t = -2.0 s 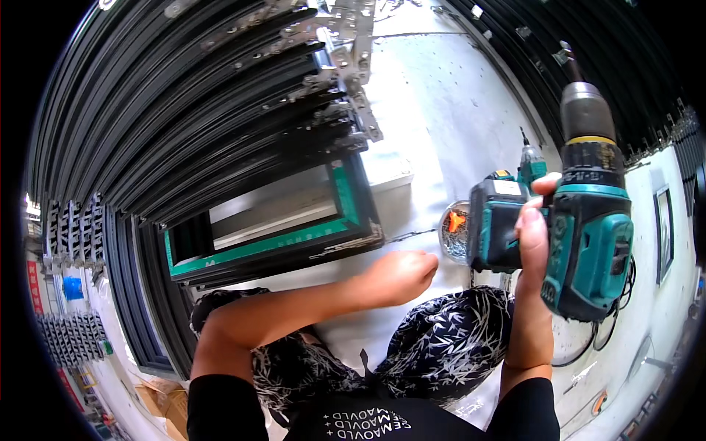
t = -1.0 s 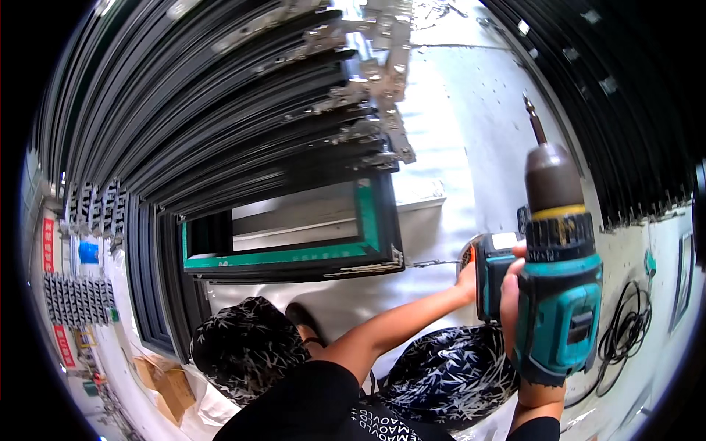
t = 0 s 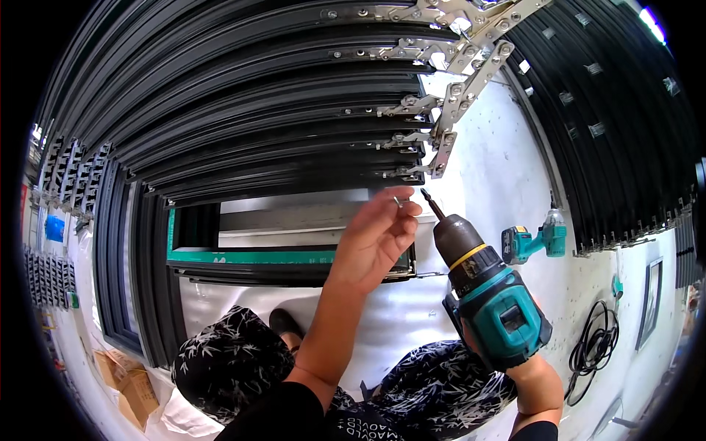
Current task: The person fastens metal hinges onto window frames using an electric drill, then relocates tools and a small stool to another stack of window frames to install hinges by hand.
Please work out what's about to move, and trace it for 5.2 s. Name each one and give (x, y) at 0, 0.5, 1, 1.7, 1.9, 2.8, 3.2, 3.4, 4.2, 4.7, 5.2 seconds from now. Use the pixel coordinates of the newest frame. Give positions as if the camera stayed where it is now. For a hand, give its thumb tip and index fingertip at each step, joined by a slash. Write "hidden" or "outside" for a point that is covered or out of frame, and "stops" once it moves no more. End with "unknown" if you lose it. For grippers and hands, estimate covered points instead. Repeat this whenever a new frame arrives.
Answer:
teal cordless drill with yellow ring: (491, 298) (472, 299) (471, 301) (451, 228) (451, 216) (430, 221) (432, 221) (432, 222) (429, 218) (429, 220) (432, 215)
small silver screw: (398, 202) (401, 193) (392, 179) (414, 123) (417, 119) (408, 123) hidden hidden hidden hidden hidden
left hand: (390, 202)/(406, 196) (388, 192)/(402, 190) (383, 183)/(398, 181) (371, 175)/(393, 174) (393, 189)/(410, 178) (440, 247)/(424, 224) (430, 255)/(420, 234) (429, 253)/(412, 234) (433, 249)/(408, 229) (412, 250)/(399, 234) (414, 246)/(404, 230)
right hand: (469, 311)/(474, 286) (451, 326)/(466, 279) (448, 321)/(465, 271) (432, 254)/(454, 210) (425, 243)/(453, 196) (417, 242)/(440, 200) (418, 241)/(444, 193) (421, 238)/(445, 192) (428, 232)/(450, 186) (432, 234)/(450, 187) (435, 231)/(452, 183)

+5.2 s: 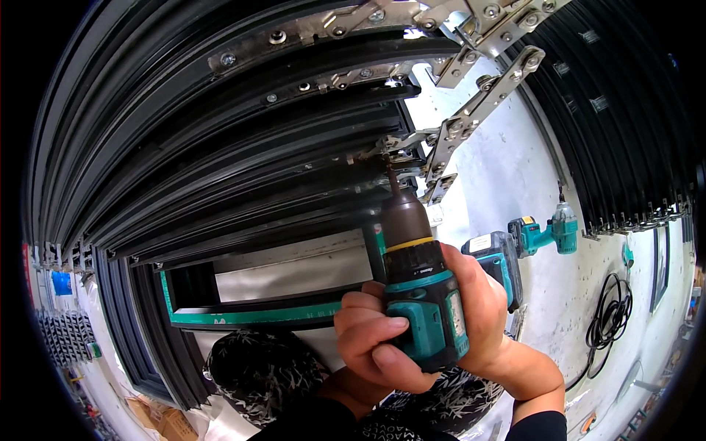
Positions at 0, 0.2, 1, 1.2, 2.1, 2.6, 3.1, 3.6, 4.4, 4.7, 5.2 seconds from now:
teal cordless drill with yellow ring: (422, 290) (421, 289) (417, 278) (442, 287) (471, 352) (463, 354) (459, 356) (456, 355) (437, 277) (421, 286) (421, 294)
small silver screw: hidden hidden hidden hidden hidden (368, 273) (360, 276) (359, 283) (391, 190) hidden hidden
left hand: (402, 340)/(390, 320) (408, 337)/(389, 317) (388, 329)/(385, 299) (341, 291)/(349, 272) (369, 258)/(398, 236) (354, 272)/(366, 266) (348, 268)/(358, 269) (347, 273)/(360, 274) (393, 262)/(400, 232) (376, 294)/(391, 250) (382, 307)/(391, 255)
right hand: (429, 291)/(444, 242) (427, 291)/(442, 243) (420, 285)/(438, 238) (419, 309)/(439, 260) (455, 371)/(463, 341) (446, 374)/(448, 342) (440, 380)/(442, 341) (437, 377)/(435, 343) (426, 299)/(444, 254) (427, 294)/(436, 254) (435, 293)/(439, 254)

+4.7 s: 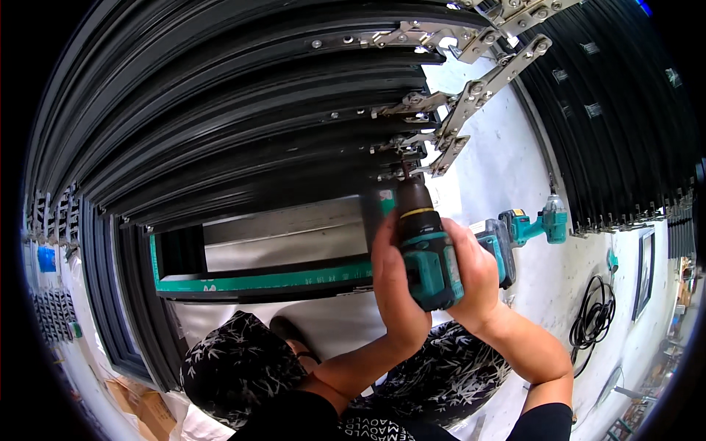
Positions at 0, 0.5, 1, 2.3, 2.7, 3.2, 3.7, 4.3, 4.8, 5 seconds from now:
teal cordless drill with yellow ring: (428, 248) (427, 258) (425, 258) (421, 254) (421, 251) (422, 245) (557, 288) (567, 330) (562, 325) (564, 322)
left hand: (387, 250)/(400, 213) (392, 265)/(398, 220) (388, 262)/(393, 217) (378, 256)/(389, 213) (374, 260)/(391, 209) (377, 251)/(390, 203) (442, 268)/(453, 264) (464, 284)/(463, 285) (484, 270)/(484, 268) (504, 271)/(509, 269)
right hand: (432, 260)/(443, 218) (438, 261)/(444, 221) (435, 264)/(445, 219) (443, 255)/(445, 214) (446, 250)/(447, 208) (441, 247)/(443, 206) (521, 294)/(517, 285) (531, 331)/(540, 313) (527, 335)/(546, 308) (527, 330)/(544, 304)

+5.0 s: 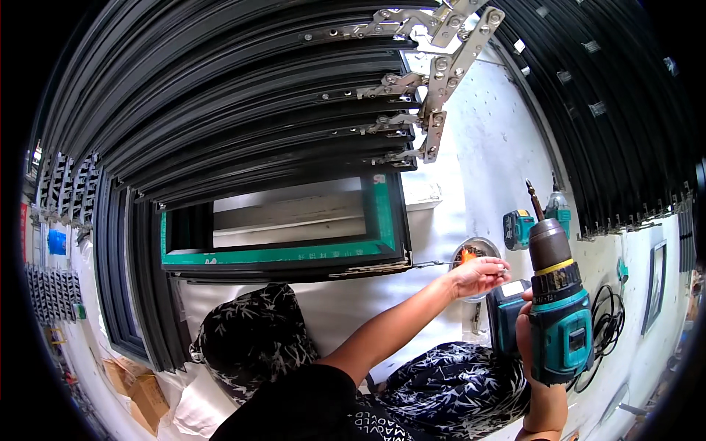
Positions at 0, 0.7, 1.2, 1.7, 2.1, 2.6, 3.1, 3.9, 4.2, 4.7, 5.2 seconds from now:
teal cordless drill with yellow ring: (559, 309) (506, 301) (473, 296) (463, 292) (427, 269) (380, 230) (378, 227) (349, 243) (348, 235) (355, 223) (422, 309)
small silver screw: hidden (421, 189) (391, 197) (376, 204) (358, 165) (335, 139) (342, 135) hidden hidden hidden hidden
left hand: (502, 267)/(508, 265) (418, 188)/(424, 166) (376, 178)/(384, 170) (374, 192)/(380, 183) (315, 164)/(350, 167) (339, 172)/(367, 183) (324, 187)/(347, 190) (332, 255)/(318, 261) (310, 251)/(313, 256) (278, 234)/(305, 237) (352, 205)/(362, 192)
right hand: (518, 317)/(536, 289) (475, 319)/(483, 297) (451, 323)/(459, 272) (443, 318)/(447, 267) (414, 291)/(425, 234) (379, 254)/(389, 195) (378, 248)/(387, 196) (382, 244)/(376, 212) (381, 238)/(377, 204) (382, 240)/(381, 201) (423, 335)/(428, 278)

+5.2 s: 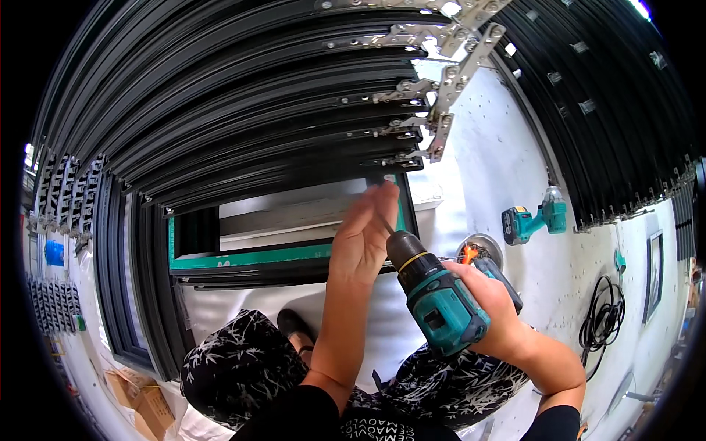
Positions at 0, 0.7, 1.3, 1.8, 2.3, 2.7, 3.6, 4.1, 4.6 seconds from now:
teal cordless drill with yellow ring: (436, 293) (469, 294) (449, 238) (433, 230) (424, 239) (426, 239) (427, 236) (428, 231) (422, 232)
small silver screw: hidden (413, 211) (415, 166) hidden hidden hidden hidden hidden hidden
left hand: (366, 201)/(375, 189) (397, 201)/(411, 200) (415, 207)/(434, 199) (405, 206)/(419, 197) (394, 256)/(407, 231) (397, 258)/(410, 239) (398, 252)/(408, 236) (305, 191)/(319, 171) (295, 156)/(318, 132)
right hand: (437, 319)/(441, 264) (462, 317)/(475, 267) (454, 257)/(459, 219) (442, 248)/(445, 209) (444, 247)/(441, 214) (446, 248)/(443, 213) (447, 242)/(444, 211) (438, 243)/(444, 208) (439, 235)/(439, 208)

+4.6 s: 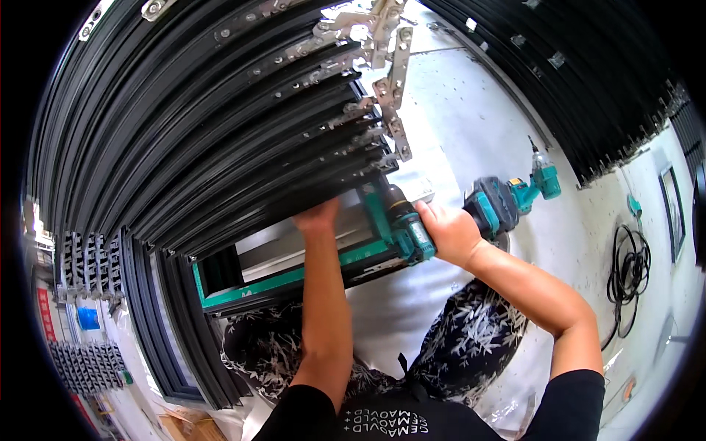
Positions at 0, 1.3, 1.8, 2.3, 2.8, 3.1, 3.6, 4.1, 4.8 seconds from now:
teal cordless drill with yellow ring: (410, 228) (405, 226) (397, 221) (405, 249) (567, 233) (563, 265) (545, 256) (498, 255) (452, 265)
left hand: (287, 186)/(301, 161) (289, 184)/(304, 161) (307, 204)/(325, 186) (350, 205)/(362, 199) (492, 262)/(489, 262) (483, 265)/(483, 263) (497, 253)/(496, 251) (399, 199)/(408, 196) (352, 207)/(360, 207)
right hand: (427, 228)/(420, 203) (427, 219)/(422, 200) (424, 223)/(417, 200) (428, 255)/(421, 224) (529, 251)/(534, 231) (541, 274)/(541, 257) (523, 264)/(516, 252) (477, 279)/(476, 255) (444, 291)/(436, 264)

